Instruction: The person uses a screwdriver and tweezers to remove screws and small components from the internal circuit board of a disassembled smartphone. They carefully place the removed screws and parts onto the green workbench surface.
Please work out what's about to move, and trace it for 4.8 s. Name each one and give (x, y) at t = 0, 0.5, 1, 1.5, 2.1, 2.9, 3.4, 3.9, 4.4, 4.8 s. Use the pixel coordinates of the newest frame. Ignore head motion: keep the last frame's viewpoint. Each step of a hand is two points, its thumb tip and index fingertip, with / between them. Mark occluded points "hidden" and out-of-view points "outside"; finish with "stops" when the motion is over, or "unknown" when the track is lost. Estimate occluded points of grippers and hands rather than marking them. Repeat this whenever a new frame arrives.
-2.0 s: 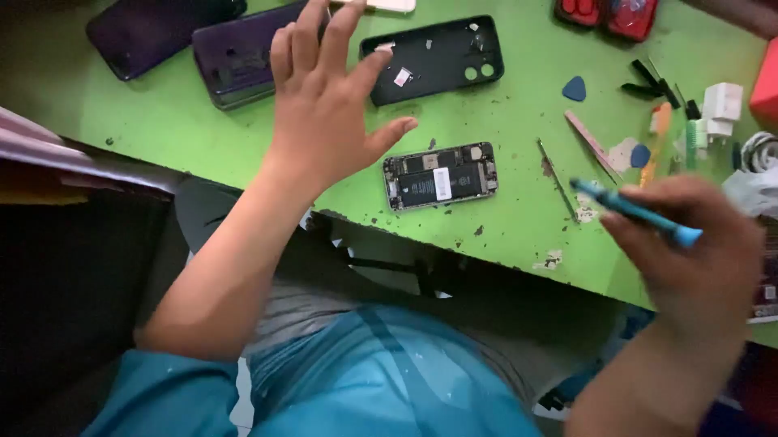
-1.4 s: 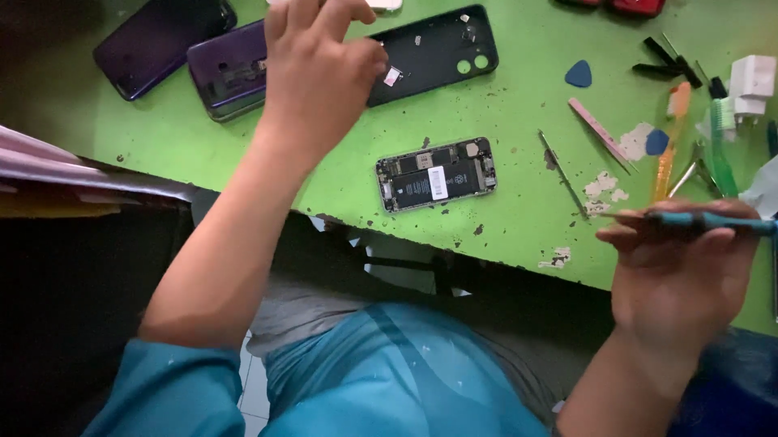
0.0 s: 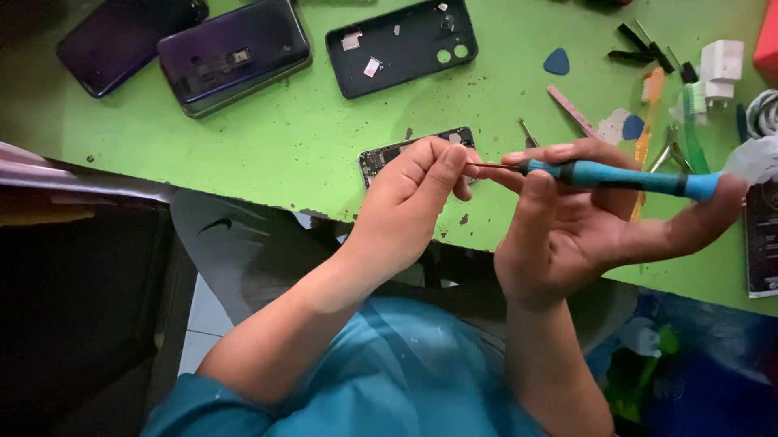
blue screwdriver: (602, 176) (588, 171) (550, 137) (518, 130) (509, 136) (497, 125) (491, 129) (478, 139) stops
left hand: (456, 151)/(478, 170) (455, 153)/(478, 163) (446, 186)/(434, 169) (443, 198)/(443, 162) (442, 197)/(439, 164) (425, 194)/(432, 170) stops
right hand: (547, 160)/(712, 193) (540, 160)/(691, 183) (520, 141)/(609, 130) (501, 138)/(559, 121) (492, 142)/(543, 127) (482, 139)/(515, 99) (483, 136)/(519, 111) (479, 115)/(558, 136) (478, 131)/(571, 164) (474, 115)/(560, 167)

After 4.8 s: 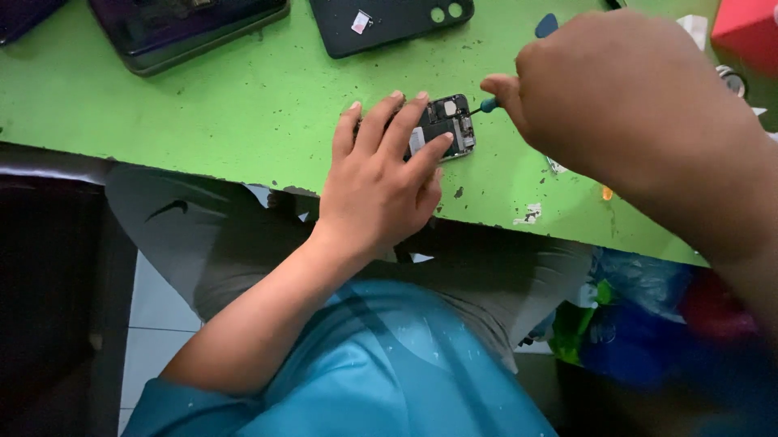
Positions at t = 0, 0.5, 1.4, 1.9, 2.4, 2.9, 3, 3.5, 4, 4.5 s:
blue screwdriver: (490, 104) (507, 91) (515, 67) (536, 85) (533, 86) (514, 61) (511, 62) (508, 67) (505, 68) (508, 75)
right hand: (490, 77)/(578, 133) (491, 104)/(547, 100) (488, 82)/(551, 43) (508, 98)/(592, 77) (509, 98)/(588, 79) (540, 71)/(562, 30) (514, 81)/(549, 46) (536, 74)/(564, 46) (537, 81)/(561, 50) (526, 79)/(562, 56)

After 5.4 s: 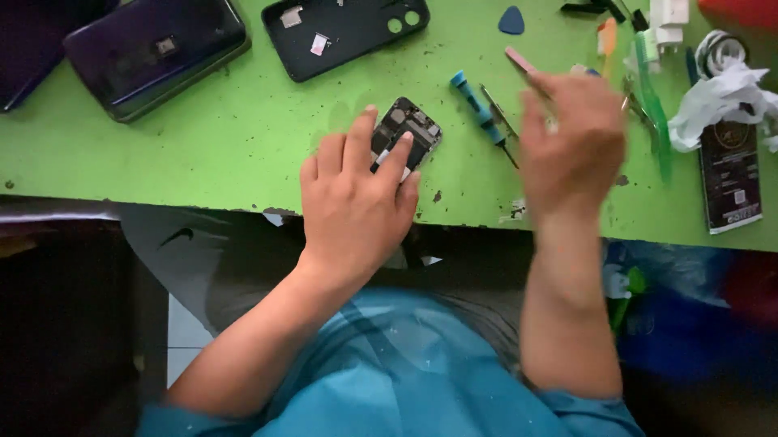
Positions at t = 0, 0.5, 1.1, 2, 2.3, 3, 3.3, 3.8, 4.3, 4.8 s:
opened smartphone with exposed internals: (395, 148) (410, 175) (433, 159) (437, 163) stops
pink tweezers: (531, 73) (594, 65) (435, 133) (435, 125) (437, 126) (440, 126) (441, 128) (437, 126) stops
left hand: (409, 170)/(407, 138) (401, 262)/(412, 188) (463, 242)/(430, 177) (450, 239)/(421, 126) stops
right hand: (527, 87)/(534, 81) (584, 86)/(588, 83) (447, 143)/(449, 135) (443, 131)/(447, 125) stops

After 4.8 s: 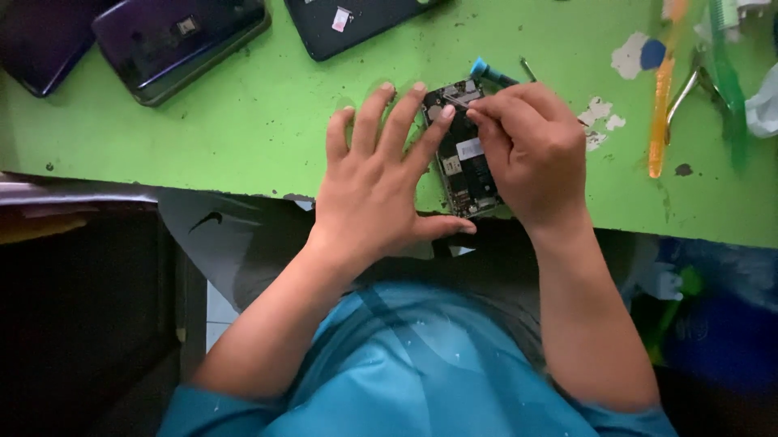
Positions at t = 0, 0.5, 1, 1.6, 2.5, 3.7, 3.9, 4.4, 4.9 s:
opened smartphone with exposed internals: (466, 148) (465, 149) (468, 149) (467, 153) (483, 169) (468, 147) stops
pink tweezers: (462, 104) (461, 105) (571, 71) (540, 56) hidden (583, 72) stops
thin metal pry tool: (529, 70) (529, 70) (529, 70) hidden hidden (507, 127) (504, 124) stops
left hand: (476, 231)/(449, 110) (476, 231)/(447, 109) (476, 231)/(446, 109) (471, 243)/(447, 112) (434, 123)/(439, 99) (465, 189)/(448, 117) (471, 199)/(452, 112) stops
right hand: (477, 107)/(479, 105) (477, 109)/(479, 107) (571, 68)/(574, 59) (530, 75)/(554, 95) (548, 96)/(530, 83) (487, 124)/(494, 113) (487, 123)/(492, 112) (486, 121)/(490, 109) (482, 128)/(488, 116)

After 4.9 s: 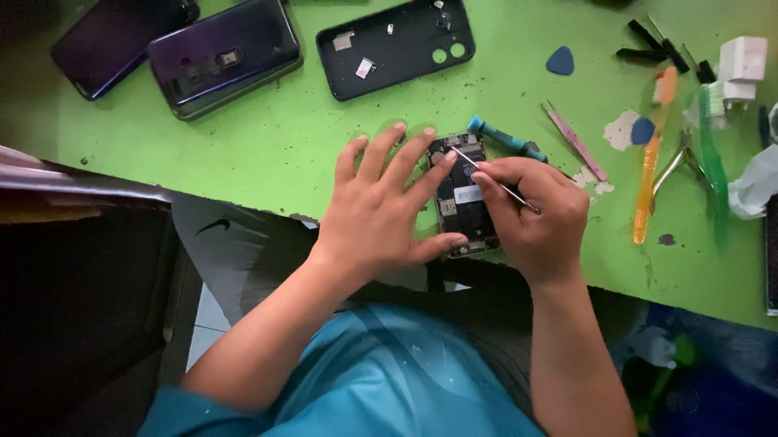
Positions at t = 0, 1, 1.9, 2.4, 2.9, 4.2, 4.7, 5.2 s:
thin metal pry tool: (495, 178) (493, 180) (476, 173) stops
left hand: (465, 239)/(452, 156) (465, 241)/(451, 155) (467, 236)/(452, 154) (466, 233)/(443, 143) (468, 230)/(442, 140) (467, 231)/(435, 138) (464, 227)/(436, 135) (464, 227)/(443, 142)

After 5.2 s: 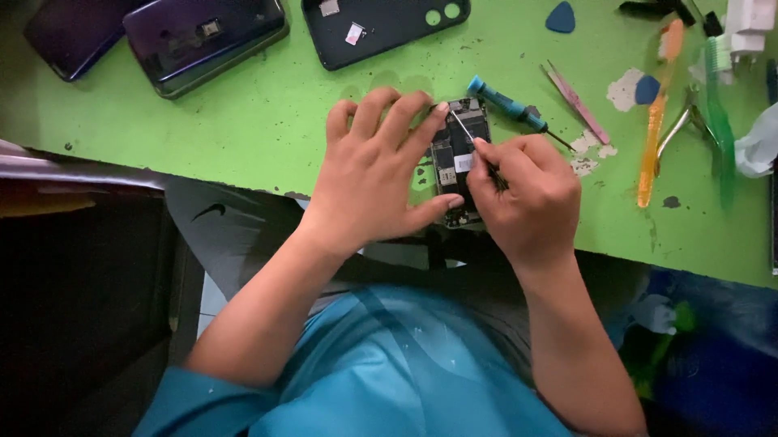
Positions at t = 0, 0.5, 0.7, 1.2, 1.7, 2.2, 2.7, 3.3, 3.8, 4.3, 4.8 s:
blue screwdriver: (519, 113) (519, 113) (519, 113) (519, 113) (519, 113) (519, 113) (519, 113) (519, 113) (518, 100) (516, 63) (500, 73)
thin metal pry tool: (475, 142) (479, 143) (479, 142) (476, 147) (478, 148) (477, 150) (478, 149) (514, 123) (542, 77) hidden hidden
left hand: (462, 198)/(437, 109) (464, 199)/(434, 104) (463, 199)/(433, 106) (463, 201)/(434, 106) (463, 201)/(433, 106) (461, 202)/(434, 107) (463, 200)/(434, 107) (463, 201)/(433, 107) (462, 219)/(444, 127) stops
right hand: (481, 149)/(486, 149) (484, 153)/(489, 146) (485, 150)/(490, 145) (481, 154)/(486, 154) (482, 152)/(490, 158) (479, 153)/(487, 159) (485, 151)/(491, 159) (525, 139)/(527, 150) (519, 113)/(535, 101) (502, 74)/(577, 31) (481, 90)/(537, 49)

